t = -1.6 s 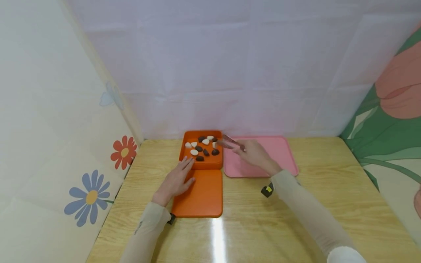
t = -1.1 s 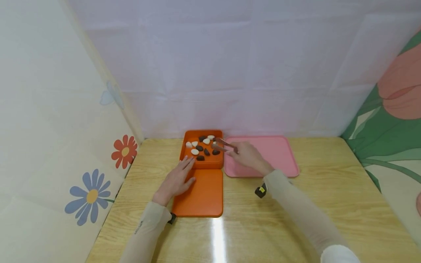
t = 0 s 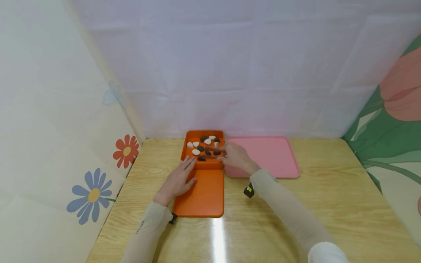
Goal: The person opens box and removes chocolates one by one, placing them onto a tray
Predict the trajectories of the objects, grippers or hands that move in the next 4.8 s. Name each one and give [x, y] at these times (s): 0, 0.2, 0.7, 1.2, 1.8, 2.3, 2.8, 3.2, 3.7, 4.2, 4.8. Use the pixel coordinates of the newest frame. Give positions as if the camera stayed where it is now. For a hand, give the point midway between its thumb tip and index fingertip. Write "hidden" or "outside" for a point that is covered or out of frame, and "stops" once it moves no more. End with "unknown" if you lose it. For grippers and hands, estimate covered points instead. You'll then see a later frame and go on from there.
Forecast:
metal tongs: [215, 151] [213, 153] [210, 155] [208, 157] [209, 155] [210, 154] [211, 151] [216, 147] [222, 143] [228, 142] [236, 141]
dark chocolate piece: [202, 159] [202, 159] [202, 159] [201, 158] [201, 156] [202, 154] [202, 151] [207, 145] [211, 141] [218, 139] [228, 137]
right hand: [210, 154] [209, 154] [206, 155] [205, 157] [205, 156] [207, 156] [209, 152] [212, 147] [217, 144] [223, 143] [230, 142]

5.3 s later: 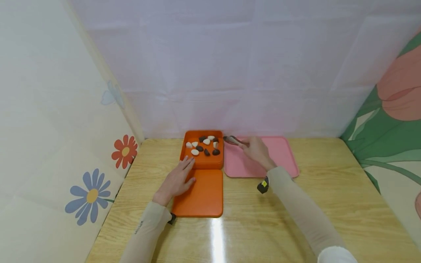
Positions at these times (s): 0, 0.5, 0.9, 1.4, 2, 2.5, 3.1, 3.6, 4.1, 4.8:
metal tongs: [236, 142] [238, 145] [239, 146] [240, 146] [243, 144] [240, 141] [234, 141] [230, 141] [224, 144] [218, 147]
right hand: [231, 144] [234, 148] [235, 149] [235, 150] [237, 147] [234, 144] [228, 142] [223, 143] [218, 146] [215, 153]

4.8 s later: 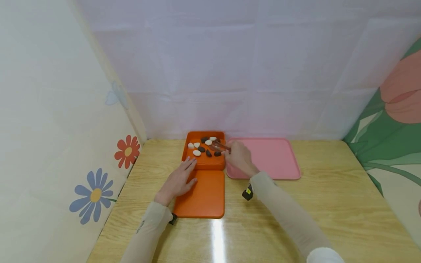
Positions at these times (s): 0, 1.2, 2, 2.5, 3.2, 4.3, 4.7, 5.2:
metal tongs: [220, 148] [215, 151] [214, 154] [214, 154] [214, 154] [220, 148] [225, 147] [230, 145]
dark chocolate piece: [209, 153] [209, 153] [209, 152] [209, 152] [208, 151] [212, 145] [216, 143] [222, 141]
right hand: [217, 153] [211, 155] [212, 159] [213, 160] [212, 159] [216, 152] [220, 149] [225, 148]

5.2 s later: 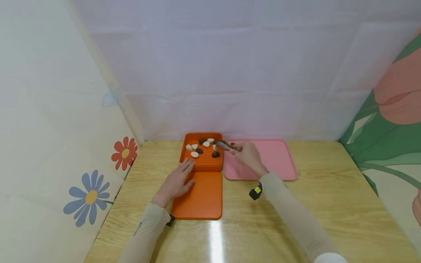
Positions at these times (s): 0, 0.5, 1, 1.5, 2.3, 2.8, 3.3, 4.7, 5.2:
metal tongs: [228, 146] [234, 145] [237, 146] [242, 147] [246, 147] [248, 148] [248, 149] [254, 146] [250, 144]
dark chocolate piece: [219, 142] [225, 141] [228, 142] [234, 142] [238, 142] [241, 144] [242, 145] stops
right hand: [223, 149] [228, 148] [232, 149] [237, 149] [241, 149] [243, 151] [244, 152] [248, 149] [244, 147]

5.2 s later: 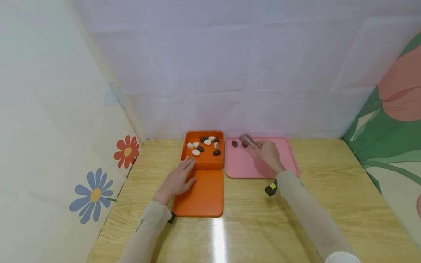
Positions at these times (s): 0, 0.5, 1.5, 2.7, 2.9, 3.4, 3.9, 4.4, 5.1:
metal tongs: [251, 142] [242, 140] [224, 142] [210, 146] [209, 148] [204, 152] stops
right hand: [244, 145] [237, 143] [219, 144] [205, 148] [204, 150] [200, 154] [198, 154] [198, 157] [200, 159]

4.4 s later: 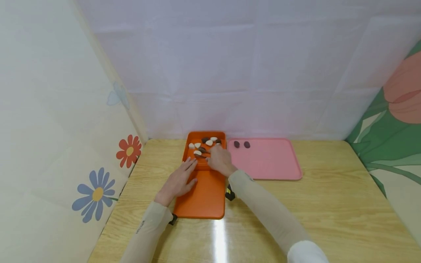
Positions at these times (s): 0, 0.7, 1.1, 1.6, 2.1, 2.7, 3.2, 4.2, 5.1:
metal tongs: [204, 154] [205, 154] [207, 153] [211, 148] [225, 143] [238, 144] [242, 148] stops
white chocolate piece: [198, 153] [198, 151] [200, 150] [203, 144] [214, 137] [229, 138] [234, 143] [236, 150] [236, 152]
right hand: [200, 157] [202, 159] [203, 157] [207, 150] [219, 146] [234, 147] [238, 151] stops

